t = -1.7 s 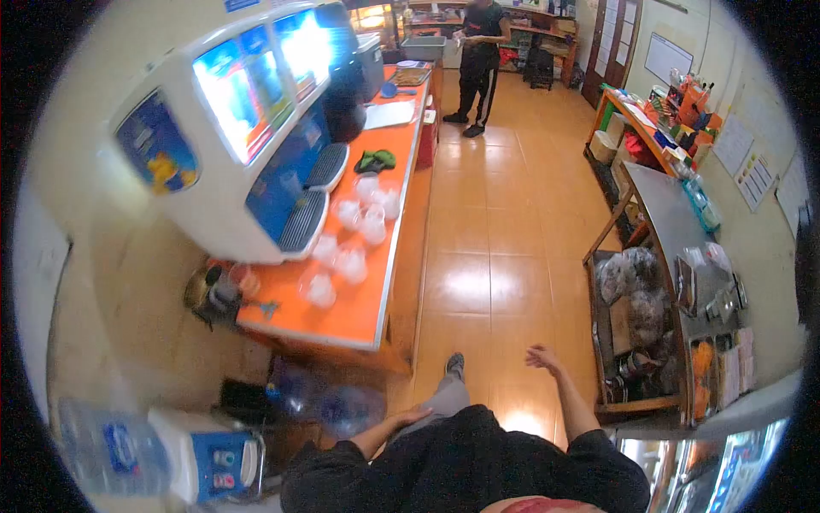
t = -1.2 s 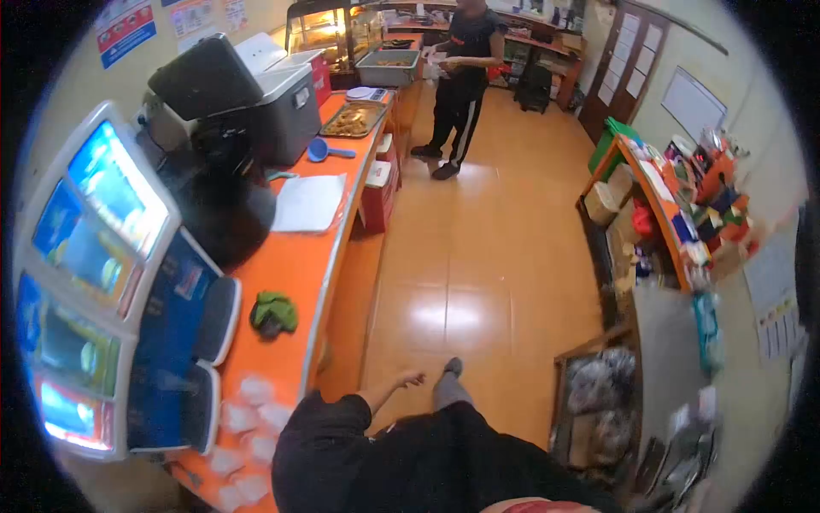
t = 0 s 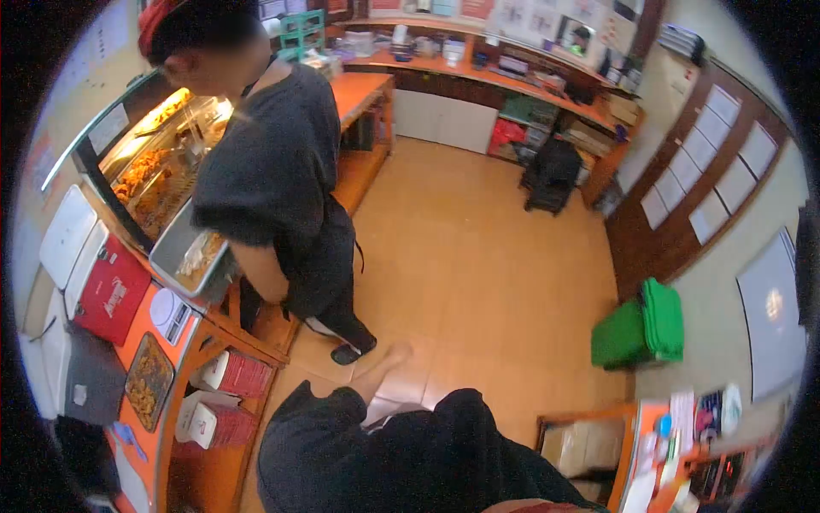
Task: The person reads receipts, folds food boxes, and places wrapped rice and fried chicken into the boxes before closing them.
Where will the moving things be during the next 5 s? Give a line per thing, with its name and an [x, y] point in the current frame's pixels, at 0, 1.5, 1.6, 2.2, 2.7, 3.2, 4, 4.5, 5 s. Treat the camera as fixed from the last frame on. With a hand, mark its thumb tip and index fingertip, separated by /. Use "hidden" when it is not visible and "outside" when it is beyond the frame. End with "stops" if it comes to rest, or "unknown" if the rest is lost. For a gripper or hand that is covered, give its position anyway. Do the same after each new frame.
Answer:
long order receipt: hidden [247, 38] [247, 38] [247, 38] [247, 38] [247, 38] [306, 64] [311, 98] [307, 100]
left hand: [413, 350]/[413, 354] [342, 212]/[340, 218] [335, 201]/[331, 207] [343, 207]/[348, 211] [335, 188]/[338, 194] [282, 105]/[280, 113] [309, 74]/[302, 76] [334, 84]/[324, 87] [333, 85]/[324, 88]
right hand: [526, 454]/[524, 459] [306, 98]/[307, 99] [307, 120]/[309, 122] [317, 113]/[317, 120] [272, 66]/[270, 63] [255, 46]/[261, 37] [311, 72]/[308, 71] [309, 98]/[305, 98] [323, 95]/[321, 94]

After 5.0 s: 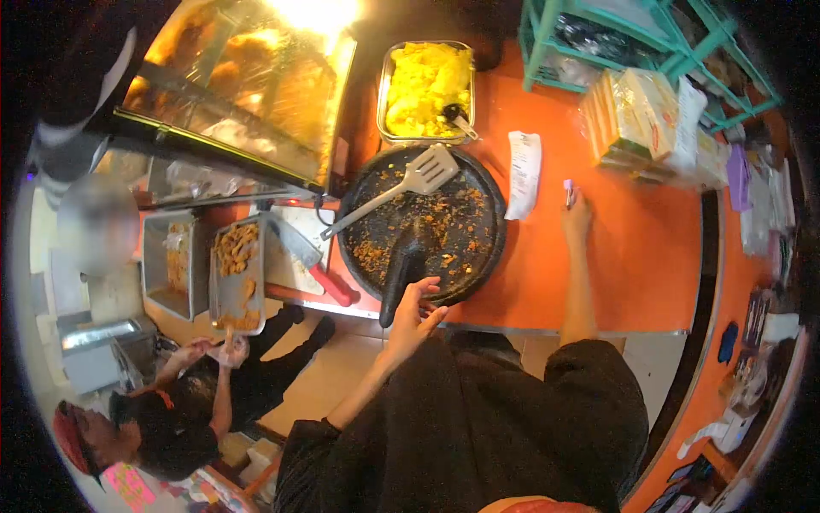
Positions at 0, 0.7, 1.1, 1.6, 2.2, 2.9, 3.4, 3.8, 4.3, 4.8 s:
Wang Katsu order receipt: [58, 193] [58, 193] [58, 193] [87, 275] [114, 307] [155, 324] [61, 241] [72, 200] [64, 194] [61, 183]
curled order receipt: [58, 154] [58, 154] [58, 154] [58, 154] [58, 154] [58, 154] [58, 154] [58, 154] [58, 154] [50, 184]
left hand: [446, 309]/[435, 281] [182, 294]/[182, 286] [67, 231]/[59, 228] [89, 294]/[69, 283] [129, 352]/[88, 315] [185, 388]/[121, 324] unknown
right hand: [565, 201]/[573, 188] [329, 165]/[334, 155] [172, 249]/[169, 246] [92, 307]/[81, 266] [82, 338]/[77, 289] [128, 400]/[112, 324] [133, 337]/[118, 310] [248, 284]/[241, 267] [246, 256]/[243, 239] [69, 192]/[58, 188]

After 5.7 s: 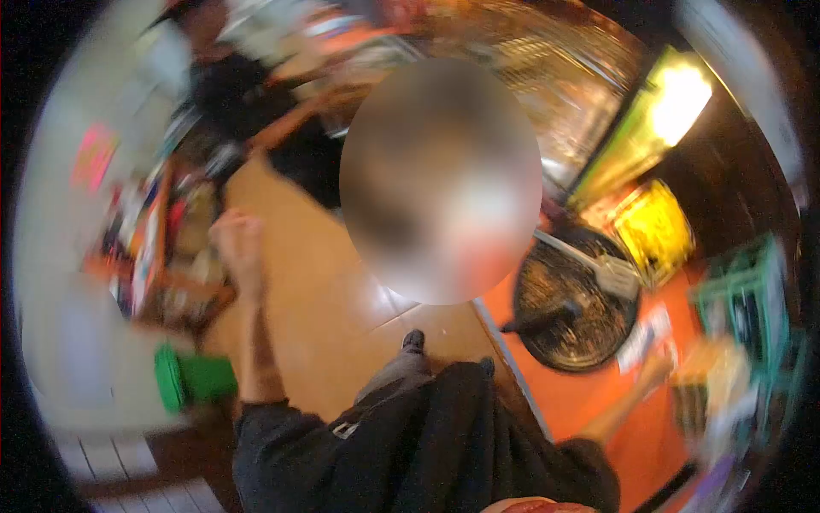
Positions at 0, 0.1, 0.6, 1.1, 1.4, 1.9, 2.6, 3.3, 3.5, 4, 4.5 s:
white, yellow and green food box: hidden hidden hidden [129, 211] [129, 211] [128, 207] [133, 211] [130, 211] [111, 208] [126, 191] [142, 189]
left hand: [252, 224]/[248, 219] [273, 276]/[280, 279] [263, 348]/[265, 352] [201, 243]/[202, 242] [177, 254]/[178, 257] [132, 196]/[134, 200] [132, 216]/[135, 216] [123, 210]/[125, 212] [108, 206]/[109, 206] [131, 189]/[133, 189] [148, 186]/[147, 190]
right hand: [660, 348]/[669, 348] [622, 297]/[629, 294] [267, 325]/[267, 321] [215, 191]/[218, 186] [165, 203]/[166, 202] [161, 173]/[163, 173] [128, 211]/[127, 210] [130, 212]/[128, 213] [129, 211]/[124, 212] [127, 191]/[126, 197] [112, 214]/[113, 215]

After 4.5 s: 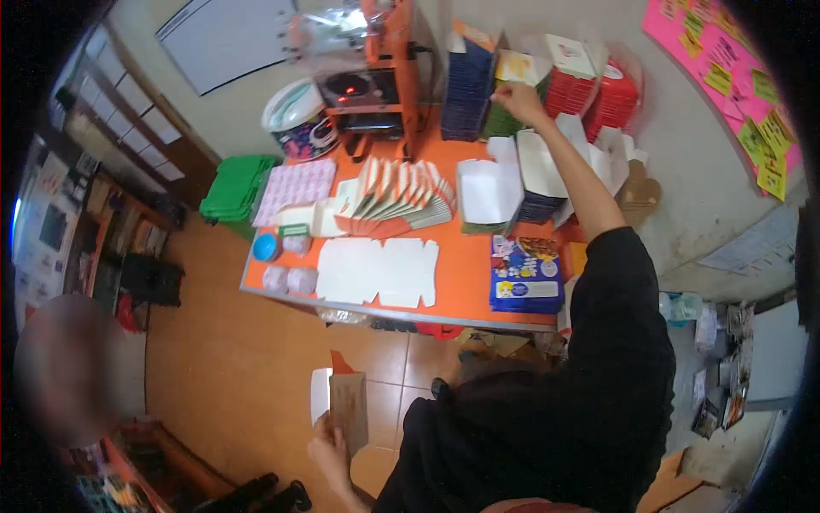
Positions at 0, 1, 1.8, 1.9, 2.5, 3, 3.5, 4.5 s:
white, yellow and green food box: [341, 404] [481, 215] [476, 225] [470, 231] [456, 251] [451, 268] [407, 407] outside
red food box: [618, 74] [615, 69] [616, 67] [615, 67] [613, 69] [627, 57] [291, 181] outside
left hand: [335, 430]/[329, 416] [442, 170]/[444, 176] [441, 178]/[443, 183] [435, 185]/[438, 190] [416, 204]/[419, 213] [408, 228]/[409, 234] [361, 366]/[294, 362] outside
right hand: [492, 98]/[500, 96] [637, 56]/[638, 54] [603, 66]/[621, 66] [605, 65]/[621, 65] [610, 72]/[615, 73] [641, 34]/[642, 33] [451, 144]/[428, 119] outside

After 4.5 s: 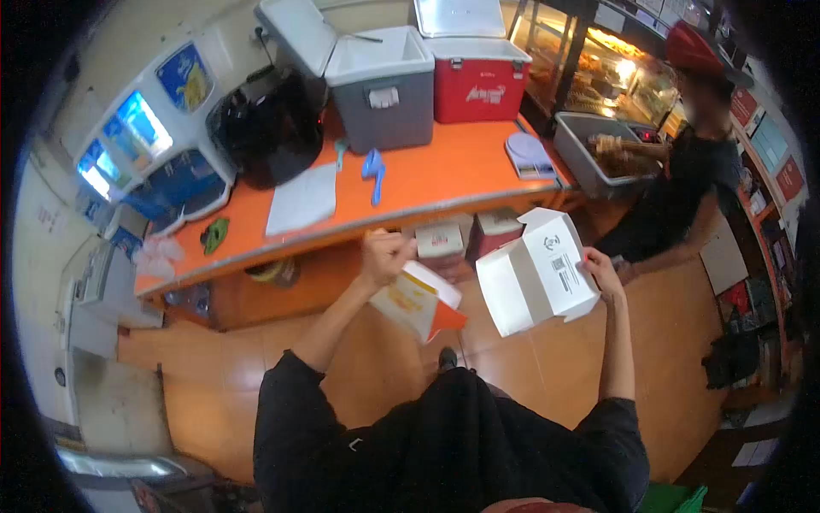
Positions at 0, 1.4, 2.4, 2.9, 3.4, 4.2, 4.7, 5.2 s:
white, yellow and green food box: [418, 300] [416, 149] [415, 127] [415, 127] [415, 127] [415, 127] [415, 127] [412, 161]
red food box: [536, 273] [480, 134] [480, 134] [480, 134] [480, 134] [480, 134] [480, 134] [473, 158]
rice in red-printed wrapper: hidden [446, 88] [387, 64] [404, 138] [400, 142] [406, 139] [406, 139] [405, 164]
rice in plain white wrapper: hidden [400, 80] [400, 80] [399, 87] [438, 51] [471, 111] [469, 120] [467, 167]
left hand: [414, 246]/[404, 256] [394, 146]/[389, 146] [395, 66]/[393, 79] [410, 139]/[404, 147] [413, 155]/[405, 145] [475, 112]/[466, 105] [448, 120]/[433, 116] [399, 172]/[383, 170]
right hand: [580, 264]/[577, 254] [454, 96]/[450, 88] [386, 45]/[377, 42] [401, 94]/[398, 90] [443, 55]/[432, 52] [471, 120]/[475, 100] [465, 108]/[465, 116] [475, 160]/[481, 155]

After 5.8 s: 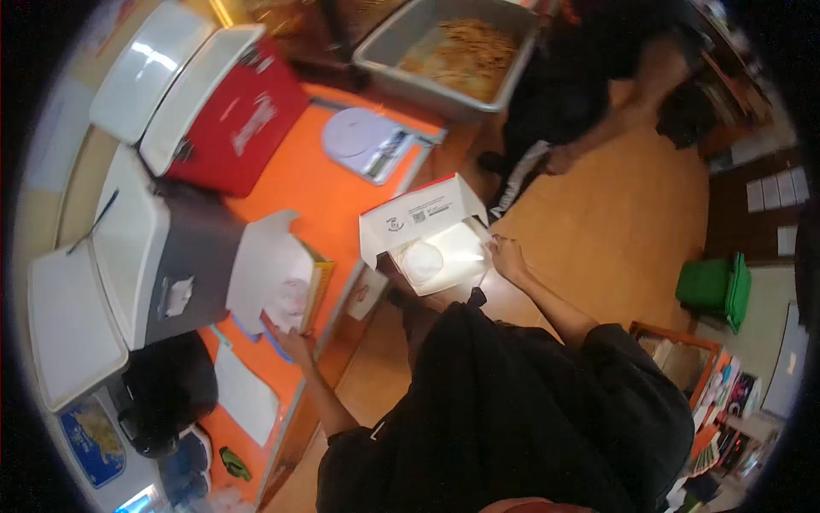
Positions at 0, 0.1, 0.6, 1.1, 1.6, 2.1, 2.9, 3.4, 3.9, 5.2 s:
white, yellow and green food box: [282, 282] [298, 272] [608, 215] [655, 79] outside outside outside stops
red food box: [429, 239] [481, 241] [654, 240] [693, 174] [648, 28] outside outside outside outside outside
rice in red-printed wrapper: [292, 301] [308, 294] [599, 216] [650, 84] outside outside outside stops
rice in plain white wrapper: [422, 260] [467, 267] [638, 249] [680, 179] hidden hidden outside outside outside outside
left hand: [292, 330]/[275, 320] [308, 325]/[290, 313] [577, 215]/[573, 203] [637, 84]/[631, 77] outside outside outside outside outside outside
right hand: [491, 244]/[495, 243] [534, 258]/[534, 254] [672, 264]/[670, 263] [703, 200]/[703, 205] [664, 45]/[666, 48] outside outside outside outside outside

